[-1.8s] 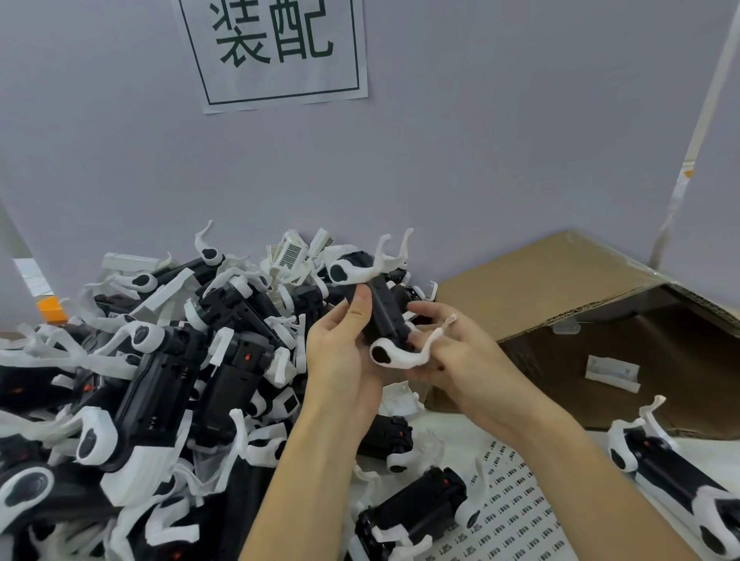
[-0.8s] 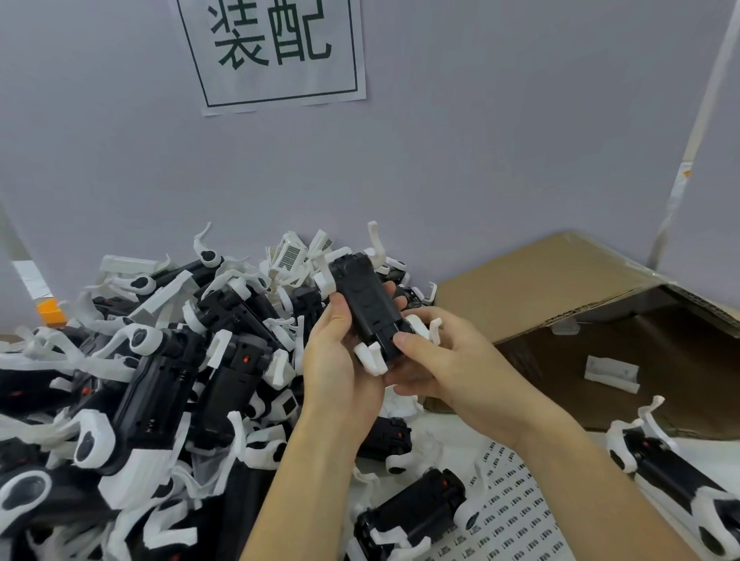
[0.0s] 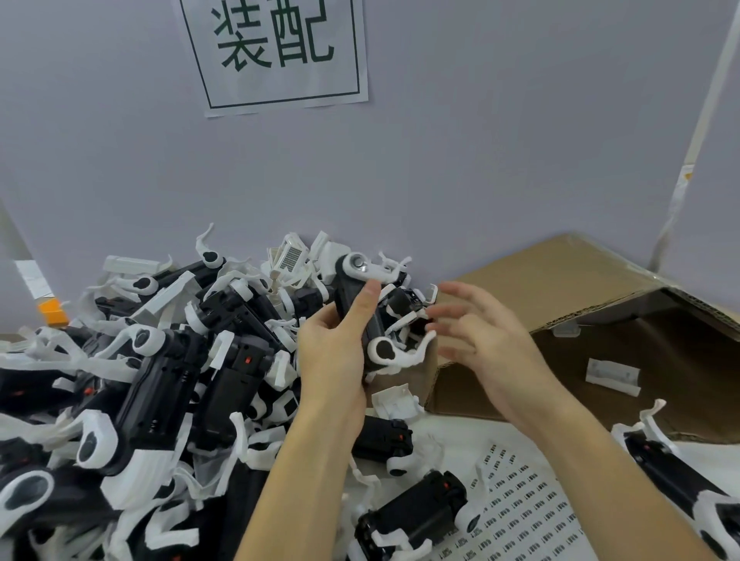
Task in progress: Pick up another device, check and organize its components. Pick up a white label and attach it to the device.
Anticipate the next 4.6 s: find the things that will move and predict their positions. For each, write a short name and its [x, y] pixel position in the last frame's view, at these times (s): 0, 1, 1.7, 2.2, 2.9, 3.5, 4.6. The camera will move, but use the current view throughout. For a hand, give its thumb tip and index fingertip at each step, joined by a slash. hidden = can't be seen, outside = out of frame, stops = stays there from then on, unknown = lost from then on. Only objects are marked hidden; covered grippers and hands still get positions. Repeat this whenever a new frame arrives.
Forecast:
black and white toy robot dog: [364, 312] [365, 328] [362, 331] [390, 328] [417, 314] [432, 321] [432, 325]
white cover with grid label: hidden hidden hidden [470, 325] [427, 326] stops
left hand: [380, 285]/[382, 310] [361, 293]/[379, 315] [370, 297]/[379, 319] [402, 299]/[409, 311] [427, 310]/[430, 300] [420, 305]/[440, 295] [412, 294]/[444, 313]
right hand: [439, 314]/[425, 285] [436, 346]/[410, 341] [394, 373]/[394, 346] [448, 332]/[446, 328] [402, 318]/[432, 323] [433, 303]/[408, 309] [438, 294]/[414, 310]

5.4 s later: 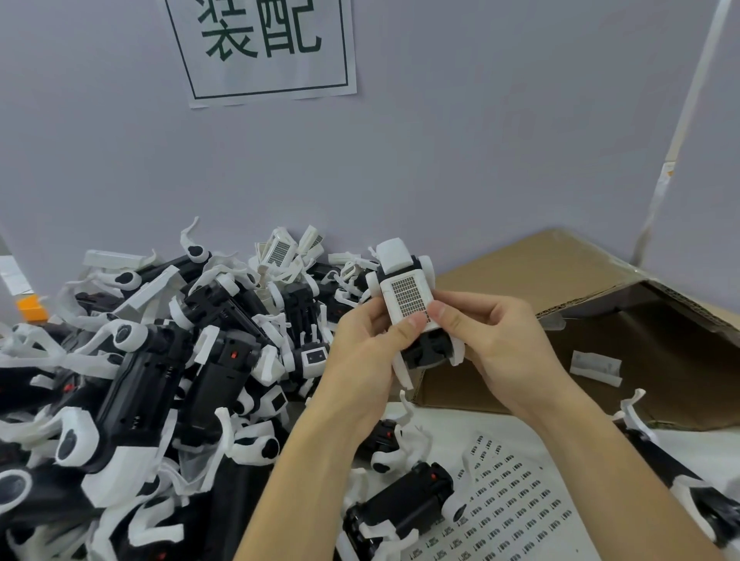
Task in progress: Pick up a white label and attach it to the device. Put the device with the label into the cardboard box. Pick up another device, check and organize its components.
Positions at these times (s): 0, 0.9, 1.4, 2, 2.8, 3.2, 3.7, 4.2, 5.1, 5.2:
black and white toy robot dog: [410, 307] [408, 331] [593, 227] hidden hidden hidden hidden hidden hidden hidden
white cover with grid label: [408, 300] [427, 334] hidden hidden hidden hidden hidden hidden hidden hidden
black and white toy robot dog: hidden hidden [390, 299] [390, 299] [390, 290] [412, 288] [375, 302] [389, 299] [451, 307] [453, 309]
left hand: [417, 317]/[422, 295] [369, 300]/[393, 288] [347, 309]/[370, 290] [340, 327]/[366, 324] [335, 325]/[356, 320] [366, 293]/[396, 314] [385, 295]/[409, 294] [372, 285]/[402, 293] [431, 335]/[457, 312] [432, 335]/[459, 319]
right hand: [436, 310]/[420, 290] [408, 351]/[425, 380] [567, 222]/[544, 210] [401, 362]/[387, 356] [401, 287]/[405, 297] [416, 337]/[415, 281] [366, 343]/[386, 284] [369, 336]/[384, 312] [413, 292]/[448, 290] [417, 290]/[451, 295]

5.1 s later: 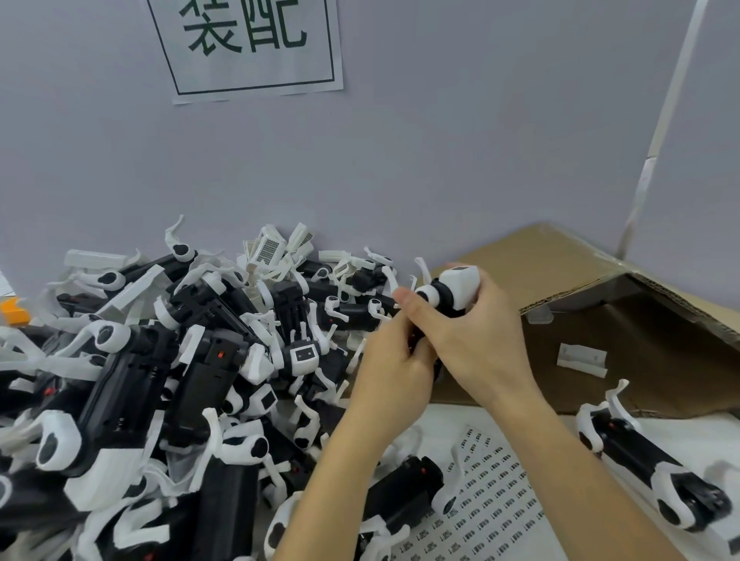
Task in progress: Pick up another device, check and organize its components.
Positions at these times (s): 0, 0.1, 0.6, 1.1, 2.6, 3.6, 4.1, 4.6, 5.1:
black and white toy robot dog: [437, 303] [440, 305] [440, 304] [368, 311] [359, 307] [353, 309] [356, 308] [353, 307] [397, 300]
left hand: [419, 330]/[444, 307] [420, 331]/[446, 315] [421, 328]/[447, 309] [363, 289]/[381, 294] [337, 294]/[370, 285] [330, 296]/[380, 291] [334, 292]/[378, 294] [383, 292]/[341, 286] [387, 289]/[381, 287]
right hand: [399, 288]/[435, 286] [404, 286]/[438, 291] [402, 287]/[429, 288] [384, 331]/[379, 302] [378, 343]/[366, 325] [375, 351]/[361, 325] [376, 348]/[361, 323] [380, 319]/[358, 323] [403, 306]/[383, 306]

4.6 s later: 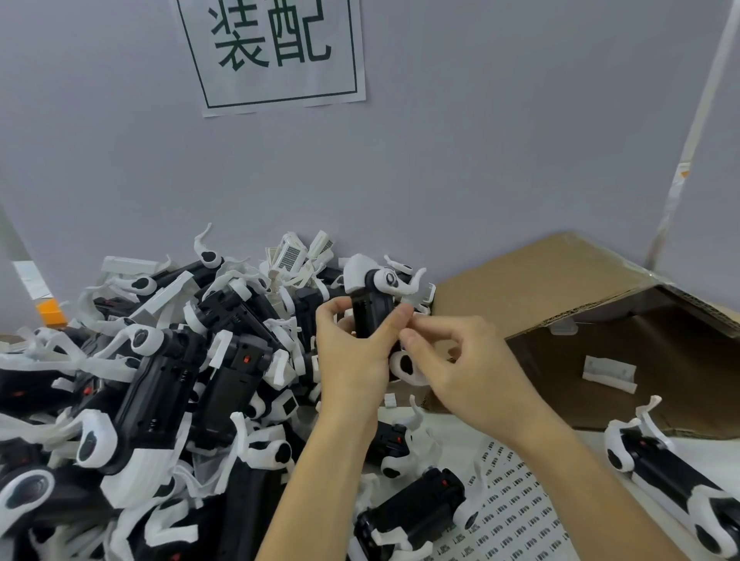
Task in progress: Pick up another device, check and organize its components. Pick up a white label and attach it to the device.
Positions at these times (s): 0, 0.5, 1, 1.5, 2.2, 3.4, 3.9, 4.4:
black and white toy robot dog: [377, 315] [419, 309] [337, 313] [348, 329] stops
left hand: [405, 301]/[363, 294] [409, 297]/[403, 295] [324, 300]/[335, 317] [330, 316]/[335, 341] [328, 314]/[336, 330] [331, 314]/[336, 322] [329, 314]/[338, 311] [329, 313]/[345, 327]
right hand: [403, 328]/[380, 331] [426, 314]/[405, 314] [457, 326]/[440, 320] [407, 354]/[381, 345] [397, 365]/[379, 338] [381, 364]/[384, 354] [396, 375]/[390, 369] [396, 338]/[398, 352]

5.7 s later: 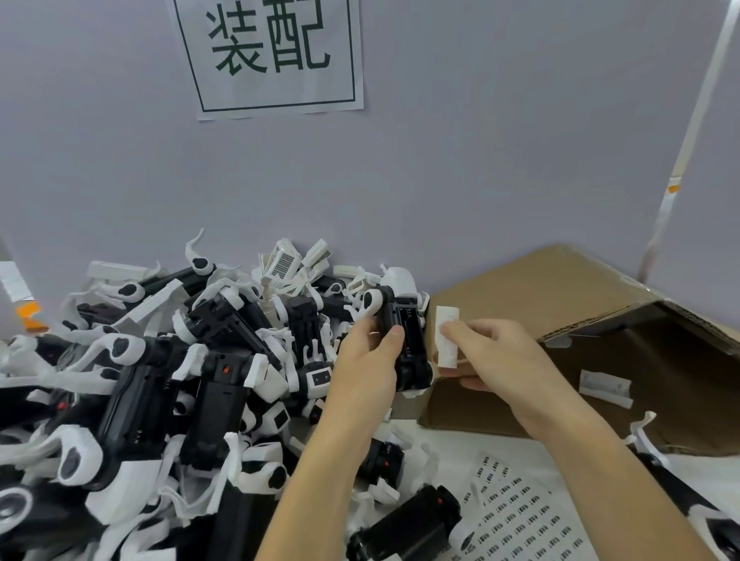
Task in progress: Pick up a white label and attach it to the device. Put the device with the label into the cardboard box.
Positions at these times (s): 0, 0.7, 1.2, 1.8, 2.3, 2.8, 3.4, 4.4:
black and white toy robot dog: [404, 332] [402, 326] [410, 331] [413, 332] [411, 329] [412, 327] [413, 326] [450, 316]
white cover with grid label: [446, 337] [408, 326] [411, 335] [413, 335] [411, 332] [412, 326] [413, 325] [474, 315]
left hand: [396, 320]/[399, 306] [400, 307]/[414, 306] [396, 307]/[421, 311] [391, 300]/[424, 333] [389, 308]/[424, 326] [403, 331]/[420, 315] [428, 349]/[423, 315] [355, 318]/[376, 298]
right hand: [437, 318]/[427, 336] [393, 326]/[397, 346] [420, 308]/[390, 310] [421, 300]/[398, 313] [418, 305]/[399, 315] [416, 330]/[401, 308] [425, 346]/[401, 316] [456, 332]/[431, 324]

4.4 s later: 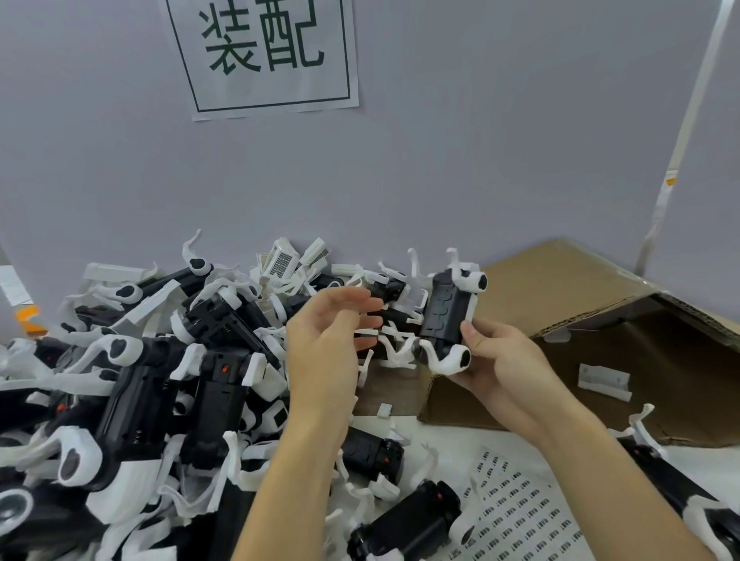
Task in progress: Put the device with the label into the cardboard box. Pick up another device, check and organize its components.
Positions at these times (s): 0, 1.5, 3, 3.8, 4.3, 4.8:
black and white toy robot dog: [447, 312] [389, 307] hidden hidden hidden hidden
white cover with grid label: [472, 310] [400, 294] hidden hidden hidden hidden
black and white toy robot dog: [395, 324] hidden [372, 318] [380, 316] [378, 308] [398, 304]
left hand: [352, 315]/[373, 295] [322, 322]/[336, 319] [312, 335]/[324, 316] [363, 300]/[406, 314] [389, 299]/[396, 301] [408, 302]/[410, 289]
right hand: [454, 327]/[429, 321] [408, 319]/[401, 312] [347, 326]/[355, 326] [425, 322]/[410, 314] [370, 355]/[392, 305] [371, 346]/[399, 320]

